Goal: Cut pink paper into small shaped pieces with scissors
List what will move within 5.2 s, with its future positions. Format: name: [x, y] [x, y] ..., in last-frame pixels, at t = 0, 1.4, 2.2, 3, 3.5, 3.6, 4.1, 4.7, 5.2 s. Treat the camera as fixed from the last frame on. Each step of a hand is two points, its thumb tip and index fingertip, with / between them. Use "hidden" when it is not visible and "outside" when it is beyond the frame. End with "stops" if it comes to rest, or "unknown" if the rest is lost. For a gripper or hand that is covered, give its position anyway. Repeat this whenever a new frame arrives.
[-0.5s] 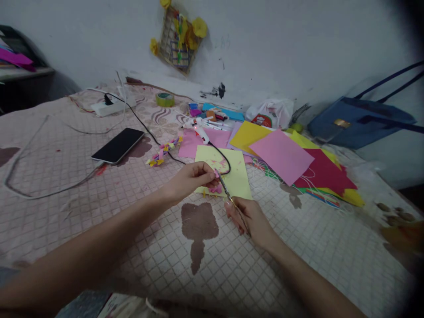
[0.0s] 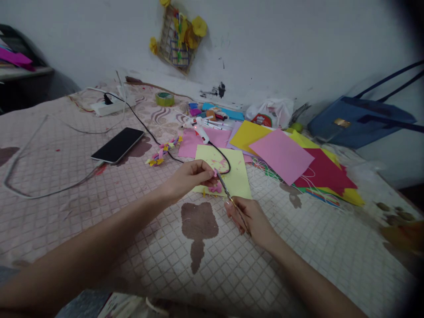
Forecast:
gold-handled scissors: [233, 202] [232, 202] [233, 202] [236, 202] [235, 202] [235, 202] [235, 202] [238, 193] [238, 192]
small pink paper cutout: [215, 173] [216, 172] [215, 172] [215, 177] [215, 178] [215, 178] [214, 178] [204, 169] [204, 169]
left hand: [215, 174]/[214, 176] [217, 175]/[216, 178] [214, 173]/[213, 176] [215, 179]/[213, 180] [215, 180]/[212, 181] [215, 180]/[212, 181] [215, 180]/[213, 181] [196, 181]/[194, 185] [200, 178]/[199, 179]
right hand: [226, 203]/[230, 219] [227, 202]/[229, 218] [227, 203]/[231, 218] [232, 204]/[235, 221] [231, 203]/[236, 221] [231, 204]/[235, 221] [231, 203]/[235, 221] [233, 196]/[237, 212] [235, 193]/[236, 209]

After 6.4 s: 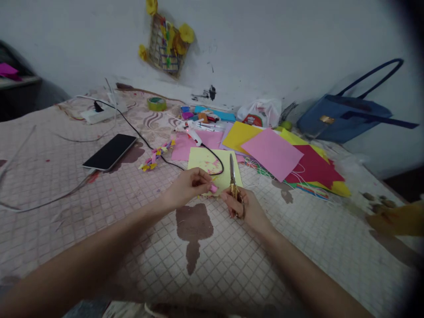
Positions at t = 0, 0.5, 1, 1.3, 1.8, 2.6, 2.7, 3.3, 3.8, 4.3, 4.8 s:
small folded pink paper piece: [213, 188] [220, 197] [220, 193] [221, 195] [219, 195] [220, 193] [221, 193] [219, 196] stops
left hand: [215, 188]/[212, 182] [220, 195]/[218, 199] [218, 194]/[218, 197] [218, 193]/[221, 195] [217, 194]/[216, 199] [217, 194]/[218, 198] [217, 193]/[218, 198] [220, 193]/[219, 202] [220, 199]/[218, 202] stops
right hand: [222, 195]/[223, 199] [222, 198]/[223, 204] [226, 191]/[224, 203] [226, 195]/[229, 201] [226, 194]/[226, 205] [226, 193]/[227, 202] [227, 192]/[230, 204] [224, 196]/[224, 202] [225, 194]/[226, 203] [223, 199]/[219, 201] [223, 198]/[222, 202]

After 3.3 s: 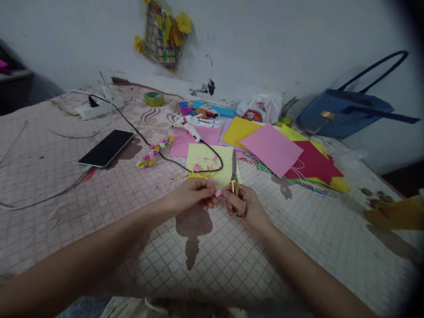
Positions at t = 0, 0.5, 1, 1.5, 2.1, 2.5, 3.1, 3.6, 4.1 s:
gold-handled scissors: [235, 183] [234, 183] [233, 183] [233, 183] [234, 182] [226, 189] [221, 193] stops
small folded pink paper piece: [218, 193] [220, 193] [218, 193] [218, 194] [217, 190] [208, 171] stops
left hand: [219, 189]/[218, 199] [219, 195]/[217, 199] [218, 193]/[216, 196] [220, 195]/[217, 199] [217, 189]/[214, 192] [206, 173]/[206, 174] [205, 173]/[206, 169] stops
right hand: [223, 192]/[223, 199] [224, 190]/[225, 199] [222, 196]/[218, 197] [222, 194]/[221, 198] [224, 189]/[230, 203] [234, 185]/[220, 212] [228, 190]/[218, 221] [228, 189]/[222, 221] [228, 190]/[223, 220]

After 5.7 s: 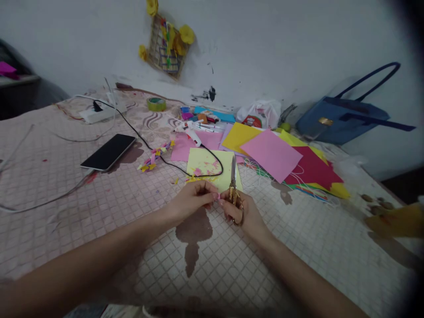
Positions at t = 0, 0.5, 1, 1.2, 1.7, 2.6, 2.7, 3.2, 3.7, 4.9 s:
left hand: [220, 196]/[217, 197] [219, 197]/[216, 202] [219, 196]/[217, 204] [222, 200]/[217, 206] [219, 198]/[215, 204] [219, 191]/[219, 201] [220, 193]/[217, 201] [211, 196]/[215, 196] [211, 195]/[214, 194] [219, 198]/[217, 203]
right hand: [219, 201]/[220, 204] [222, 200]/[221, 207] [220, 200]/[222, 208] [222, 199]/[224, 208] [223, 196]/[225, 209] [223, 197]/[223, 205] [223, 196]/[223, 205] [228, 192]/[229, 193] [225, 195]/[226, 198] [221, 193]/[223, 198]

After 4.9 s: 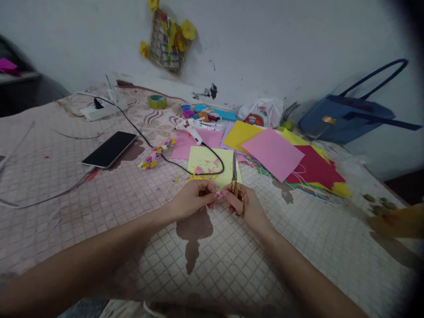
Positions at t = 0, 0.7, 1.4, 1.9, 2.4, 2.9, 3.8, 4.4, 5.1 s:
right hand: [222, 191]/[223, 197] [223, 195]/[222, 204] [223, 194]/[226, 207] [222, 196]/[224, 203] [220, 199]/[221, 205] [225, 192]/[227, 205] [223, 195]/[225, 206] [223, 195]/[223, 202] [226, 191]/[227, 208]

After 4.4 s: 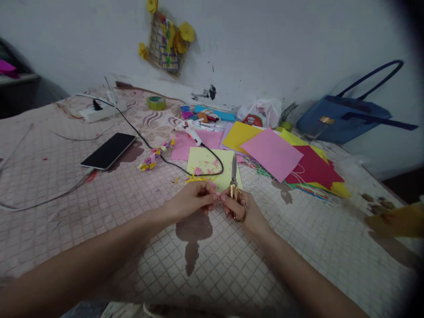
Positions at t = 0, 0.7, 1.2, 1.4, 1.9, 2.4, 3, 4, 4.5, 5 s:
gold-handled scissors: [234, 186] [234, 186] [233, 188] [231, 188] [236, 187] [236, 186] [230, 190] [223, 200] stops
small folded pink paper piece: [219, 197] [218, 195] [217, 198] [218, 202] [218, 201] [219, 199] [214, 185] [208, 177] stops
left hand: [221, 197]/[215, 200] [219, 197]/[219, 196] [217, 198]/[218, 192] [219, 203]/[219, 194] [223, 201]/[218, 204] [221, 201]/[217, 201] [214, 184]/[213, 190] [210, 176]/[208, 182] stops
right hand: [222, 196]/[222, 203] [225, 192]/[227, 209] [222, 197]/[222, 203] [220, 199]/[221, 206] [223, 196]/[225, 203] [223, 194]/[225, 203] [227, 191]/[221, 207] [217, 204]/[221, 218] stops

